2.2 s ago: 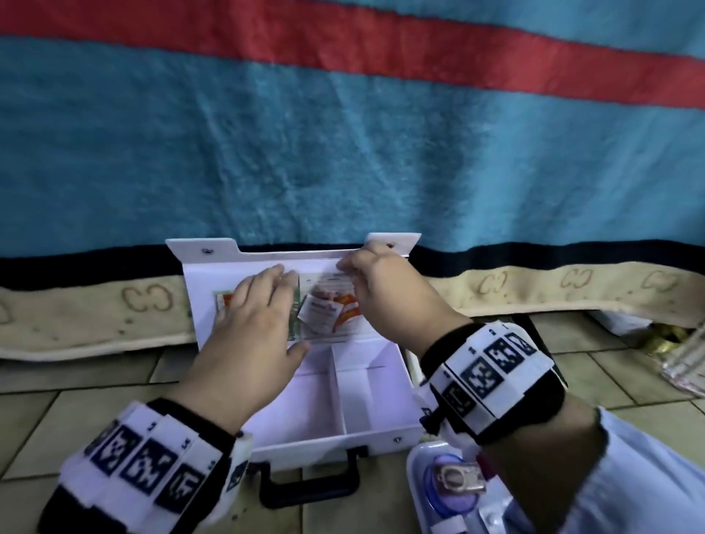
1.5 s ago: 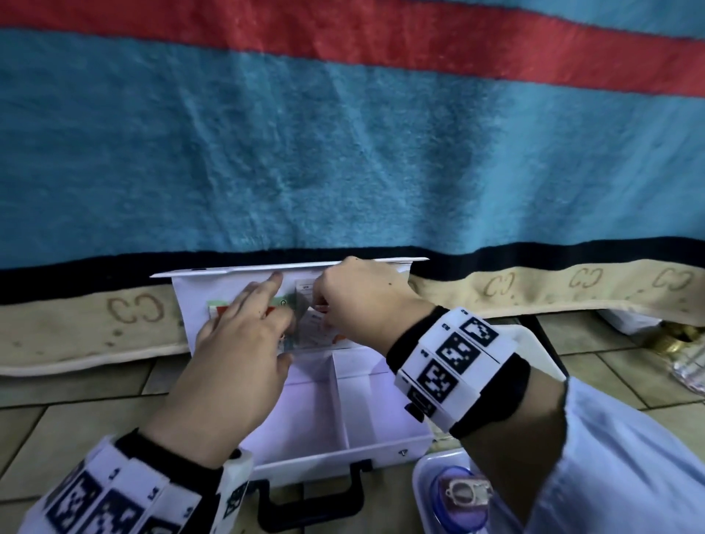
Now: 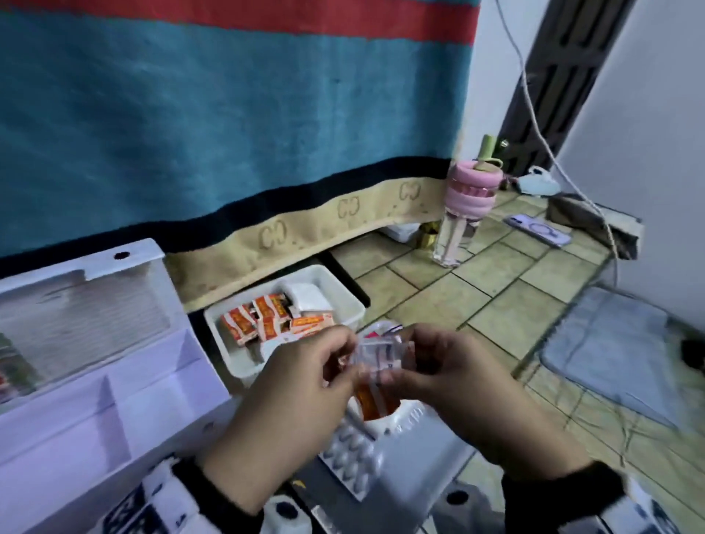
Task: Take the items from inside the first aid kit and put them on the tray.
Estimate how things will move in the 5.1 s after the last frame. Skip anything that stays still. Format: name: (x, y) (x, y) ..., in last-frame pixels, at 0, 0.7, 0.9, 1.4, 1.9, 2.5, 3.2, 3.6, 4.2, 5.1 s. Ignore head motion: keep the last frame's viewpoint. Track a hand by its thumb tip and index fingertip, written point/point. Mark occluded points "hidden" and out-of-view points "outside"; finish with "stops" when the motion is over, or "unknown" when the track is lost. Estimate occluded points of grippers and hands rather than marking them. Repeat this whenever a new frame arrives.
white alcohol pad packet: (374, 355) (399, 376) (390, 386) (343, 381) (331, 394) (327, 404) (332, 414) (334, 415) (362, 451) (401, 473)
bunch of orange plasters: (374, 399) (406, 420) (398, 432) (414, 493) (356, 507) (362, 513) stops
single orange plaster strip: hidden (432, 386) (420, 400) (366, 383) (356, 394) (350, 404) (350, 427) (383, 452) (357, 495) (357, 495)
left hand: (377, 362)/(365, 361) (390, 385)/(406, 378) (385, 391)/(399, 386) (335, 385)/(342, 375) (324, 399)/(330, 388) (317, 410)/(323, 394) (325, 424)/(326, 414) (325, 417)/(331, 413) (356, 451)/(344, 451) (276, 433)/(260, 435)
right hand: (376, 383)/(380, 368) (407, 419)/(405, 391) (401, 433)/(397, 416) (425, 460)/(416, 440) (383, 466)/(380, 454) (378, 481)/(359, 459) (381, 441)/(381, 466) (400, 447)/(401, 460) (377, 442)/(379, 447) (352, 382)/(366, 386)

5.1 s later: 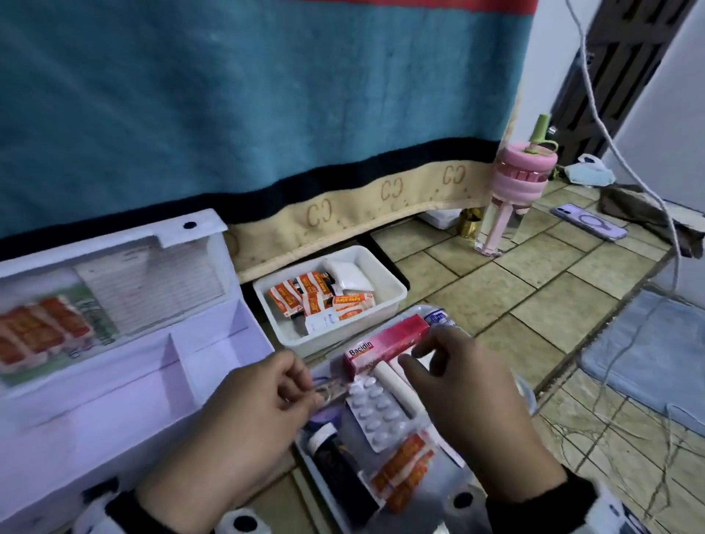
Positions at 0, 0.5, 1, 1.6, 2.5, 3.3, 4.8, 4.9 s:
white first aid case lid: (99, 295) (99, 295) (110, 295) (122, 282) (108, 298) stops
orange Keep Plast plasters: (61, 319) (61, 319) (61, 319) (40, 332) (253, 217) (393, 457) hidden hidden
orange Keep Plast plasters: (16, 336) (16, 336) (16, 336) (71, 317) (163, 286) (363, 349) hidden hidden
left hand: (323, 397)/(310, 396) (23, 374)/(30, 337) outside outside (119, 262)/(112, 258) (355, 340)/(349, 341) (199, 394)/(174, 393) (140, 379)/(116, 371)
right hand: (398, 354)/(412, 360) (110, 311)/(74, 278) (47, 288)/outside (33, 303)/(7, 297) (248, 214)/(268, 223) (415, 448)/(429, 446) (243, 364)/(243, 348) (200, 351)/(193, 314)

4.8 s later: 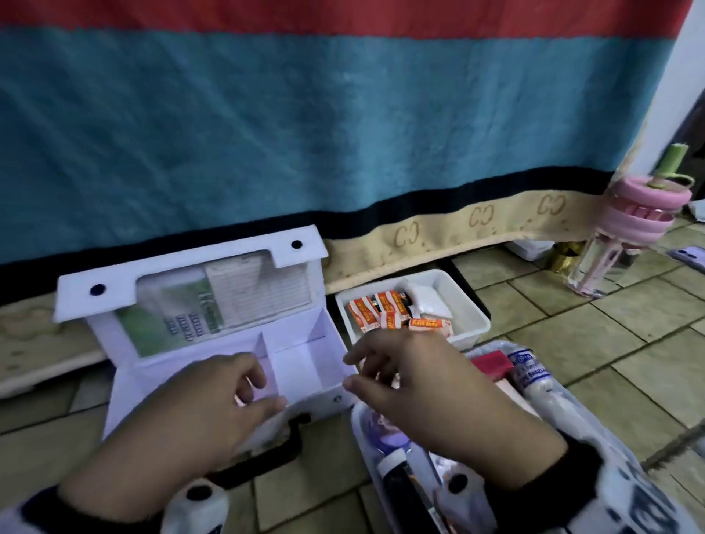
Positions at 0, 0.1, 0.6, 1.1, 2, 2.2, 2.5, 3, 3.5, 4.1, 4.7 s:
white first aid case lid: (204, 295) (204, 295) (219, 287) (214, 283) (217, 290) stops
green first aid guide: (171, 316) (171, 316) (171, 316) (176, 317) (175, 244) (236, 198) (406, 272) (458, 338) (465, 357) (468, 368) (537, 328)
white printed paper sheet: (259, 286) (259, 286) (259, 286) (250, 296) (236, 232) (290, 205) (608, 215) (611, 358) (571, 352) (552, 360) (591, 392)
left hand: (292, 396)/(271, 390) (245, 373)/(226, 361) (153, 309)/(164, 278) (151, 282)/(158, 287) (164, 234)/(155, 236) (220, 203)/(211, 207) (388, 261)/(370, 272) (451, 339)/(446, 331) (458, 361)/(464, 348) (466, 368)/(467, 363) (545, 338)/(549, 327)
right hand: (339, 377)/(338, 361) (299, 357)/(293, 321) (279, 262)/(243, 238) (244, 286)/(246, 262) (277, 206)/(260, 205) (341, 182)/(334, 182) (668, 233)/(660, 228) (651, 359)/(639, 355) (593, 351)/(583, 343) (559, 367)/(571, 366) (563, 326)/(575, 336)

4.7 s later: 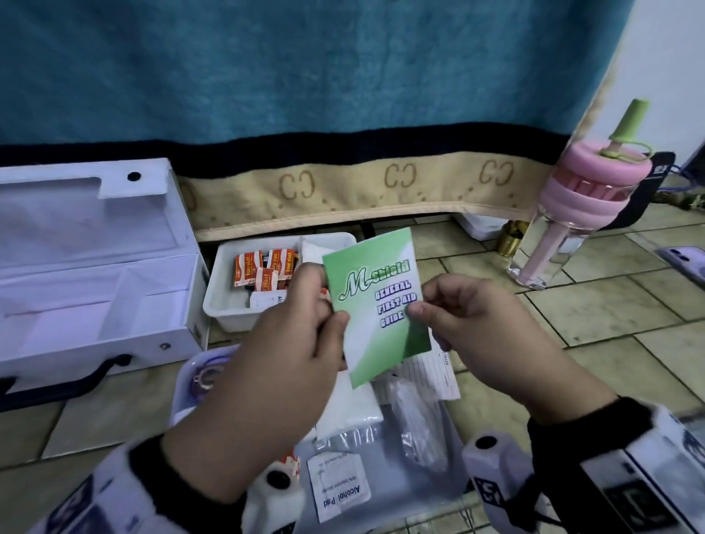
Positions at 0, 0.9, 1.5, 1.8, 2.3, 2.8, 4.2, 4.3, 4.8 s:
green first aid guide: (378, 303) (377, 352) stops
white gauze pad packet: (317, 250) (317, 250) (308, 225) (327, 370) (325, 370) (323, 394) stops
white alcohol pad packet: (268, 299) (268, 299) (268, 299) (268, 299) (268, 299) (268, 299) (353, 478) (346, 477) (352, 476)
left hand: (345, 310)/(349, 297) (179, 349)/(169, 315) (185, 352)/(187, 326) stops
right hand: (406, 304)/(412, 317) (377, 274)/(390, 274) (306, 268)/(303, 242) (352, 385)/(331, 405) (367, 467)/(325, 439) (291, 292)/(291, 297) (352, 485)/(393, 508) (342, 473)/(392, 503) (323, 263)/(324, 266)

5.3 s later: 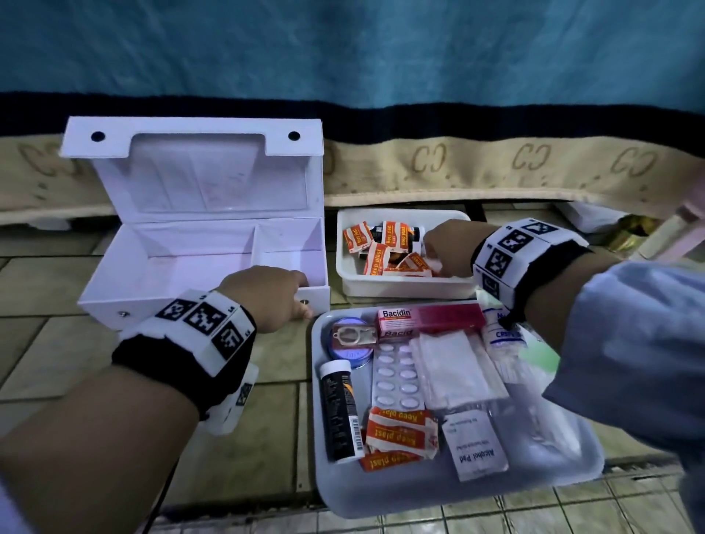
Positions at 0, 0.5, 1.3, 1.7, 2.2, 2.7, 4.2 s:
small white bandage roll: (433, 264) (487, 293) (484, 358) stops
black and orange tablet tube: (399, 233) (399, 233) (399, 233) (399, 233) (399, 233) (387, 233) (376, 230)
right hand: (440, 262)/(446, 268) (486, 304)/(481, 294) (456, 268)/(463, 260) (419, 246)/(371, 224) (429, 249)/(418, 252) (416, 232)/(406, 236) (388, 232)/(377, 225)

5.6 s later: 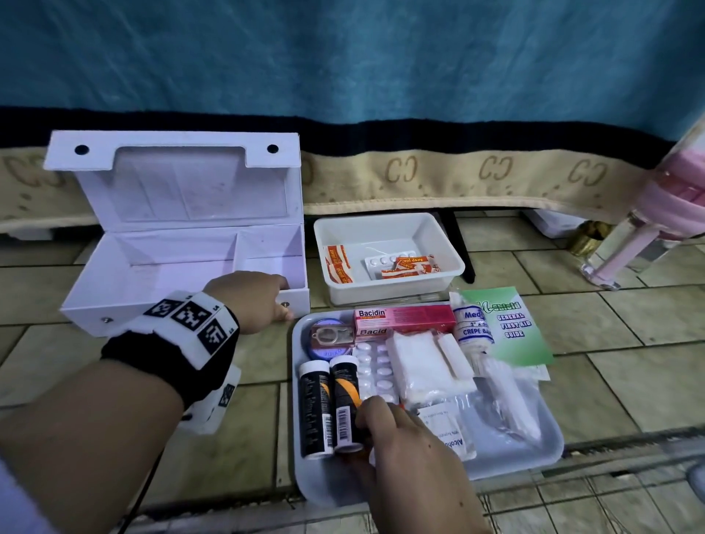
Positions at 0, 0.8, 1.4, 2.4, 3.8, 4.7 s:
black and orange tablet tube: hidden (426, 392) (370, 366) (376, 377) stops
small pill blister pack: (388, 262) (388, 262) (388, 262) (388, 262) (397, 239) (385, 294)
right hand: (345, 503)/(363, 437) (372, 417)/(382, 382) (369, 399)/(355, 401) (396, 336)/(384, 336) (404, 219)/(399, 214) (376, 240)/(362, 245)

